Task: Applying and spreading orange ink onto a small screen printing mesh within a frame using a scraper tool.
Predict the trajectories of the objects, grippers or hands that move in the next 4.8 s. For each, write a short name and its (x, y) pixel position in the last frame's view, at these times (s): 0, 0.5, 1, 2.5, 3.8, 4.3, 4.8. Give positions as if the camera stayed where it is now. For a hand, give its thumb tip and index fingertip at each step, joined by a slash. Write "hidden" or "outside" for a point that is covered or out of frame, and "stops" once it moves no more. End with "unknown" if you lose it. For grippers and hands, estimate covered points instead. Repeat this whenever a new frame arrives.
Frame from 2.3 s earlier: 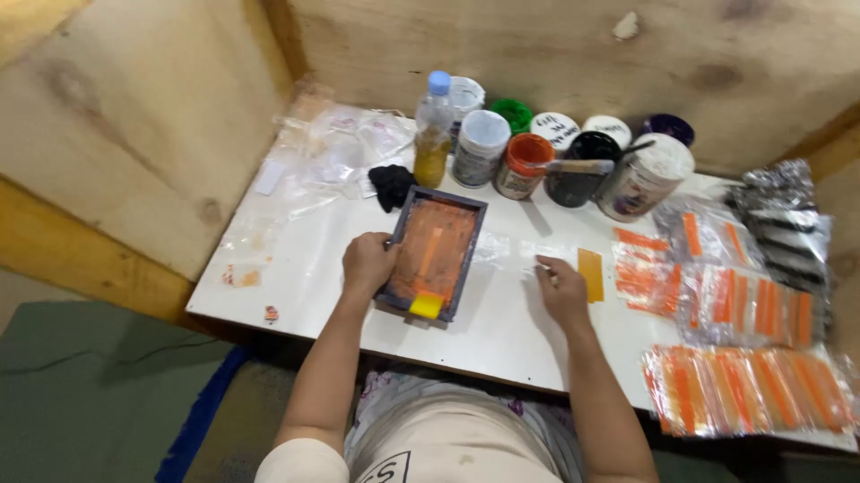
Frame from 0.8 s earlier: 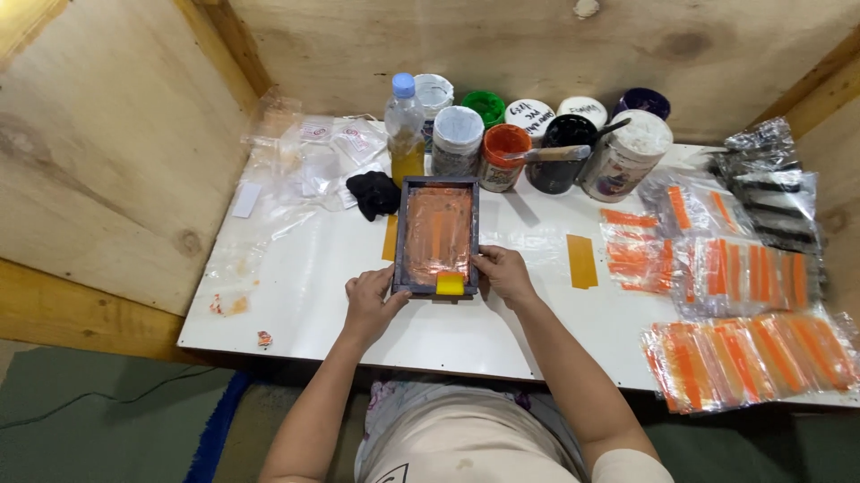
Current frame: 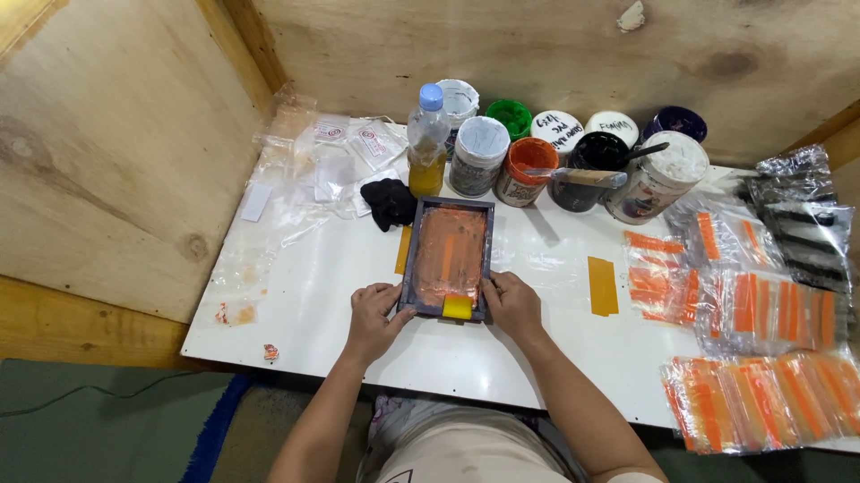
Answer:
small yellow squeegee: (457, 307) (457, 307) (457, 307) (448, 314) (444, 303) (449, 284) (452, 287)
left hand: (415, 309)/(406, 287) (410, 311)/(398, 287) (407, 311)/(395, 289) (417, 302)/(406, 276) (427, 234)/(424, 220) (427, 233)/(419, 210) (427, 233)/(414, 207)
right hand: (483, 283)/(488, 277) (483, 283)/(481, 282) (481, 284)/(480, 283) (445, 329)/(450, 316) (451, 303)/(459, 308) (460, 285)/(469, 292) (458, 288)/(461, 289)

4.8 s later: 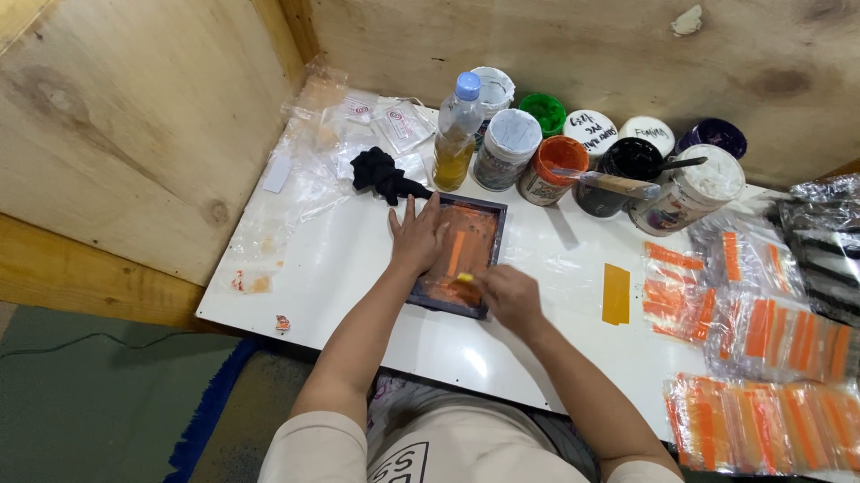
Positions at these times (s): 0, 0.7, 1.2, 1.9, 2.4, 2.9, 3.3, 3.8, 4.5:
small yellow squeegee: (466, 279) (457, 302) stops
long metal spatula with wooden handle: (599, 180) (600, 179) (597, 163) (622, 180) (648, 200) (638, 209) (631, 210) (623, 213) (620, 213)
right hand: (472, 281)/(475, 282) (605, 170)/(622, 165) (584, 159)/(608, 149) (642, 172)/(649, 178) (705, 214)/(703, 221) (683, 231)/(675, 237) (663, 235)/(660, 236) (640, 233)/(663, 232) (642, 229)/(646, 239)

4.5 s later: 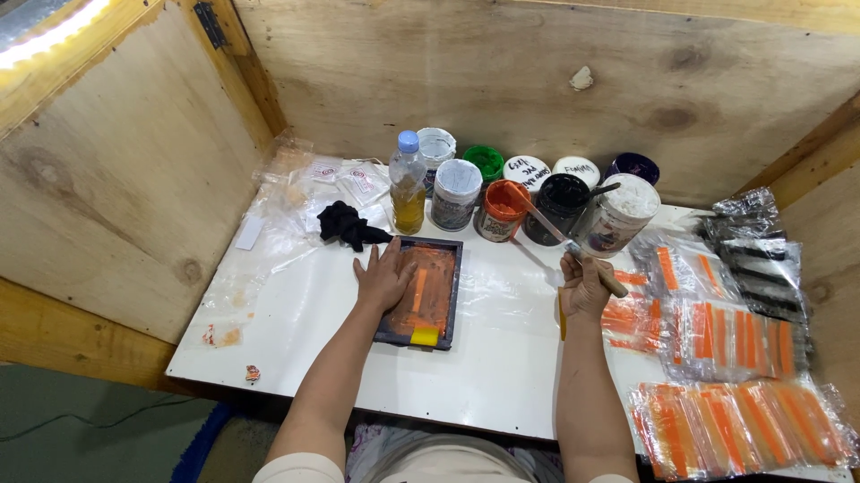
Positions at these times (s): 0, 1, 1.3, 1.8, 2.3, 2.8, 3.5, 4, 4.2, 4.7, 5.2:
long metal spatula with wooden handle: (566, 241) (521, 251) (501, 266) (495, 270) stops
left hand: (415, 260)/(398, 241) (395, 259)/(391, 236) (393, 262)/(391, 236) (392, 265)/(390, 238) (390, 271)/(391, 238) (402, 261)/(390, 238) (405, 259)/(391, 242) (403, 258)/(396, 249) (405, 258)/(395, 250) (408, 258)/(395, 250) (411, 261)/(380, 232)
right hand: (586, 253)/(591, 262) (556, 257)/(550, 264) (530, 262)/(533, 269) (518, 264)/(524, 268) stops

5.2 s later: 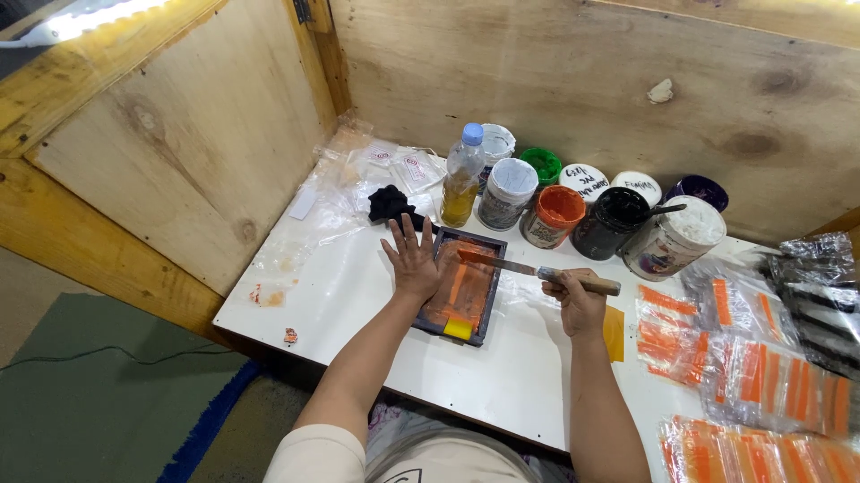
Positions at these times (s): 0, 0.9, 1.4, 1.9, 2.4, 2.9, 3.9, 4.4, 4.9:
small yellow squeegee: (458, 329) (458, 329) (458, 329) (458, 329) (458, 329) (458, 329) (455, 313) (472, 255) (466, 251)
long metal spatula with wooden handle: (537, 272) (542, 272) (547, 270) (546, 271) (620, 253) (607, 212) (580, 223) stops
left hand: (453, 251)/(427, 218) (452, 250)/(436, 228) (454, 251)/(435, 229) (453, 250)/(440, 247) (454, 250)/(436, 238) (453, 251)/(436, 232) (436, 249)/(438, 241) stops
right hand: (561, 270)/(565, 273) (566, 271)/(569, 275) (577, 271)/(579, 278) (577, 271)/(578, 279) (655, 276)/(644, 276) (602, 203)/(611, 209) (456, 318)/(459, 319) (472, 258)/(472, 252) (471, 256)/(469, 250)

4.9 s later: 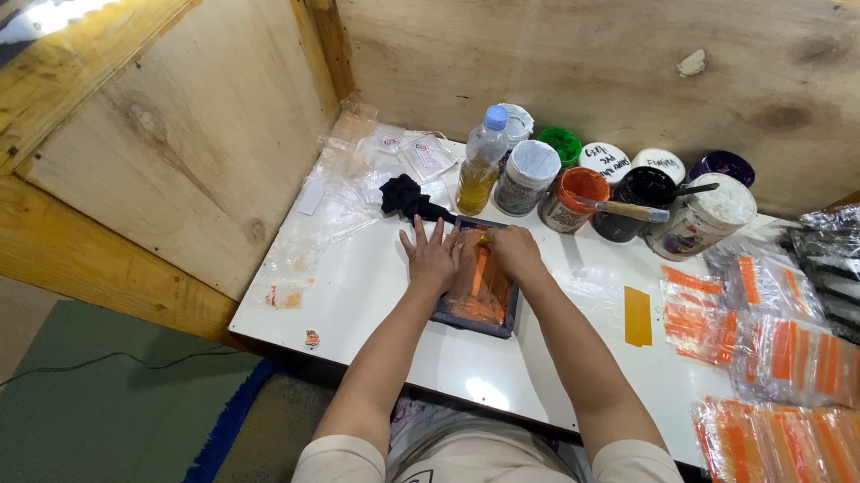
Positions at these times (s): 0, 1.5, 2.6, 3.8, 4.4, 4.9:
small yellow squeegee: (485, 239) (475, 283) (484, 241) (469, 292) (469, 300) (485, 252)
left hand: (461, 244)/(457, 231) (454, 246)/(456, 230) (458, 247)/(453, 222) (461, 247)/(457, 235) (449, 270)/(451, 252) (446, 272)/(452, 253)
right hand: (493, 245)/(490, 238) (484, 289)/(479, 288) (487, 244)/(486, 239) (482, 296)/(480, 297) (483, 303)/(480, 309) (489, 261)/(489, 256)

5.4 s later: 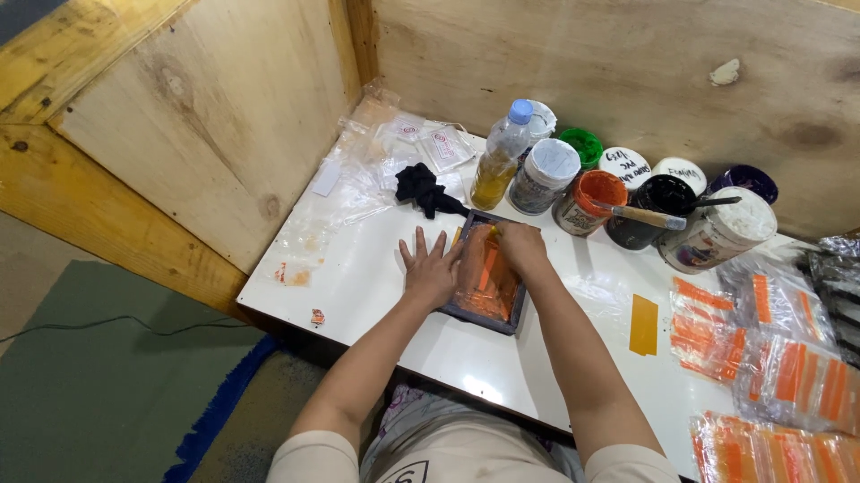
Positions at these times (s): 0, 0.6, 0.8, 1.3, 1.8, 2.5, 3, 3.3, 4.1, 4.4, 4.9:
small yellow squeegee: (494, 232) (490, 231) (490, 230) (483, 256) (478, 282) (476, 280) (471, 298) (487, 278) (494, 234) (490, 244) (481, 271)
left hand: (457, 262)/(462, 244) (480, 221)/(475, 206) (476, 222)/(474, 207) (475, 222)/(474, 207) (476, 223)/(475, 208) (468, 247)/(466, 229) (465, 247)/(465, 231) (467, 247)/(464, 231) (473, 219)/(473, 206) stops
right hand: (502, 236)/(498, 232) (498, 234)/(496, 236) (498, 237)/(498, 238) (490, 258)/(489, 259) (491, 291)/(485, 290) (490, 290)/(479, 284) (484, 302)/(480, 303) (487, 291)/(484, 284) (498, 242)/(494, 236) (496, 249)/(494, 248) (492, 278)/(484, 277)

